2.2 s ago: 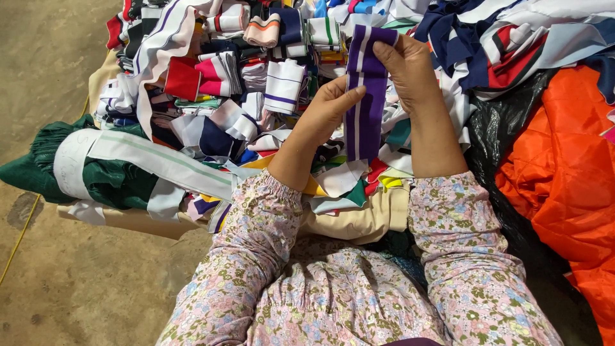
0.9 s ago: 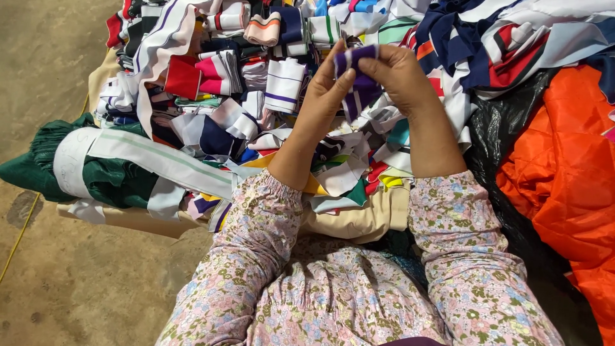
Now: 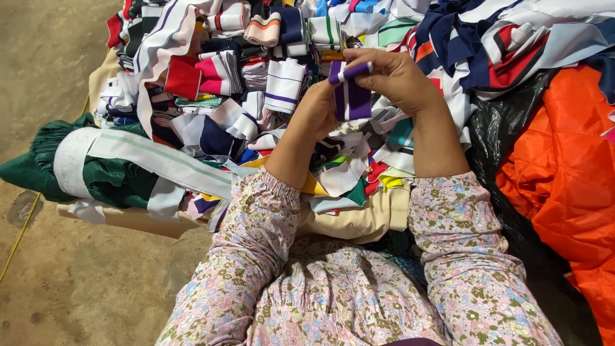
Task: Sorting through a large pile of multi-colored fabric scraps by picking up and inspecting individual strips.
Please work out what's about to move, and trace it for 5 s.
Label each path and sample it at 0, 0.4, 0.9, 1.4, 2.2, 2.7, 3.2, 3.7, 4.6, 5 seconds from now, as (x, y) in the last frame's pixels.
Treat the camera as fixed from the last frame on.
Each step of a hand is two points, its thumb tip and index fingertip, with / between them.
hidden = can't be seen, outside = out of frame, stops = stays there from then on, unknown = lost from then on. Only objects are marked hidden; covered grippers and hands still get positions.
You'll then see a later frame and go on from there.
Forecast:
purple strip with white stripes: (352, 90) (349, 84) (349, 79) (349, 82) (351, 81) (349, 82) (353, 68) (344, 92) stops
left hand: (346, 71)/(356, 83) (333, 70)/(350, 71) (327, 62)/(342, 45) (325, 49)/(344, 47) (344, 78)/(337, 47) (330, 64)/(317, 41) (322, 61)/(302, 34) (330, 66)/(323, 38) (339, 73)/(338, 49) (342, 74)/(350, 54)
right hand: (355, 79)/(347, 68) (361, 88)/(345, 76) (367, 90)/(345, 78) (350, 71)/(344, 72) (351, 76)/(350, 57) (352, 71)/(354, 44) (355, 59)/(357, 56) (342, 81)/(342, 85) (369, 85)/(371, 89) (369, 90)/(371, 93)

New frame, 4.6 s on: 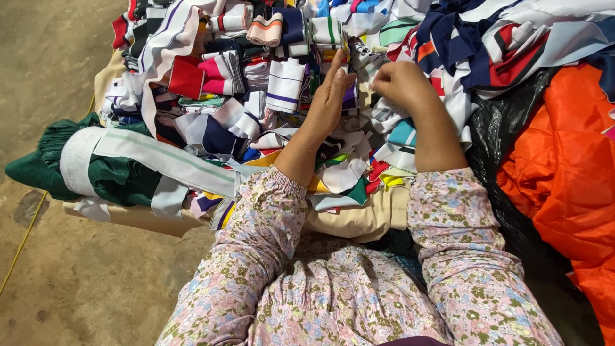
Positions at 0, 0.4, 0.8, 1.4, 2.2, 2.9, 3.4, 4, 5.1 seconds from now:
white strip with black and green stripes: (381, 108) (380, 105) (382, 72) (354, 97) (421, 90) (340, 80) (339, 101) (363, 74) (360, 91)
left hand: (341, 73)/(340, 50) (344, 74)/(352, 55) (363, 91)/(366, 60) (366, 103)/(364, 73) (363, 109)/(381, 77) (321, 70)/(324, 82) (301, 57)/(317, 29) (326, 62)/(362, 53) (354, 81)/(363, 67)
right hand: (371, 85)/(373, 89) (371, 90)/(373, 94) (392, 44)/(393, 48) (378, 79)/(370, 51) (486, 22)/outside (359, 75)/(363, 41) (361, 103)/(351, 101) (373, 55)/(382, 66) (360, 67)/(356, 58)

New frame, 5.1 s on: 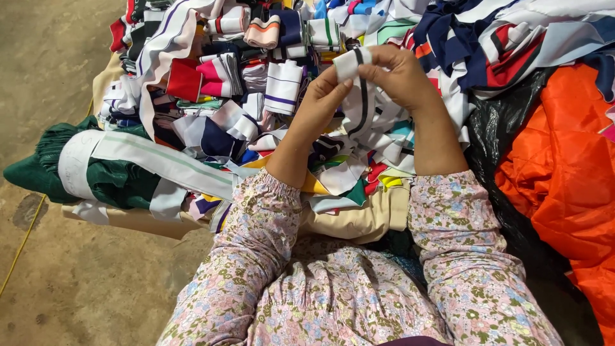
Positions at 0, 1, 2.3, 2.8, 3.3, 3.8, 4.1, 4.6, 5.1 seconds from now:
white strip with black and green stripes: (357, 91) (370, 87) (366, 89) (362, 98) (365, 99) (374, 90) (374, 86) (372, 96) (376, 89)
left hand: (351, 82)/(360, 68) (358, 102)/(369, 106) (352, 84)/(344, 41) (350, 81)/(357, 81) (355, 85)/(356, 68) (346, 83)/(368, 70) (361, 87)/(353, 56) (350, 85)/(344, 69) (368, 97)/(375, 71)
right hand: (358, 68)/(354, 59) (385, 35)/(380, 24) (365, 63)/(364, 61) (353, 69)/(358, 54) (365, 66)/(361, 68) (391, 38)/(377, 38) (397, 30)/(390, 39) (400, 60)/(382, 64) (397, 25)/(393, 32)

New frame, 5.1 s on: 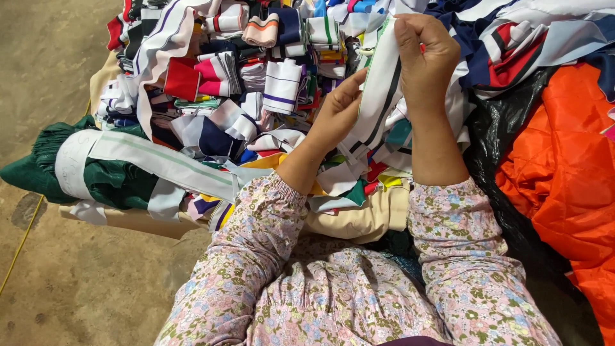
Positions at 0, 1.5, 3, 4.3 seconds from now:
white strip with black and green stripes: (378, 86) (381, 86) (396, 86) (372, 88)
left hand: (369, 95)/(377, 68) (376, 99)/(379, 95) (371, 106)/(382, 89) (367, 86)/(366, 107)
right hand: (400, 21)/(395, 29) (401, 21)/(398, 28) (438, 26)/(401, 35) (378, 42)/(378, 52)

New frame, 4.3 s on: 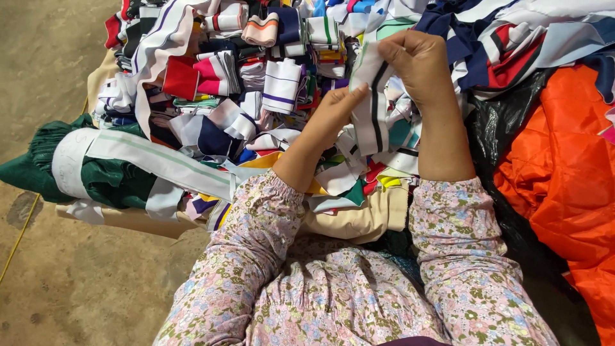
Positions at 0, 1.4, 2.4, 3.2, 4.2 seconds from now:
white strip with black and green stripes: (370, 88) (365, 82) (355, 100) (363, 92) (368, 94)
left hand: (366, 86)/(364, 107) (359, 77)/(371, 78) (346, 70)/(355, 68) (367, 90)/(374, 68) (371, 101)/(377, 103)
right hand: (377, 43)/(377, 52) (369, 41)/(366, 44) (378, 76)/(345, 60) (379, 46)/(379, 41) (384, 41)/(377, 33)

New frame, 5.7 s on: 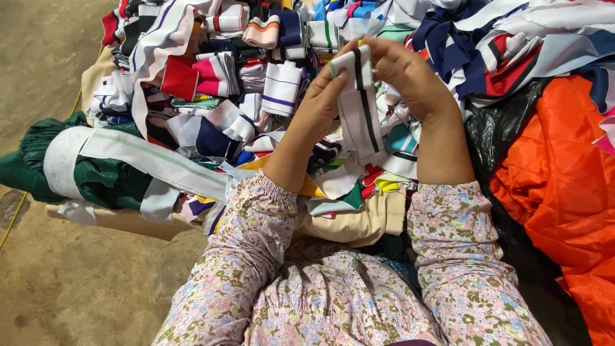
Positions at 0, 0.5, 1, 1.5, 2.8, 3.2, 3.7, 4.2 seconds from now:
white strip with black and green stripes: (357, 99) (361, 74) (369, 67) (365, 86) (357, 89) (358, 84) (343, 92) (340, 80)
left hand: (346, 74)/(351, 48) (372, 96)/(373, 94) (360, 85)/(345, 106) (357, 79)/(365, 103) (348, 74)/(355, 53) (354, 77)/(367, 94) (334, 63)/(355, 67) (339, 72)/(325, 40)
right hand: (380, 65)/(360, 42) (367, 48)/(365, 40) (376, 46)/(374, 33) (367, 51)/(365, 37) (358, 63)/(354, 53) (363, 51)/(359, 45) (359, 92)/(341, 82) (366, 59)/(358, 49)

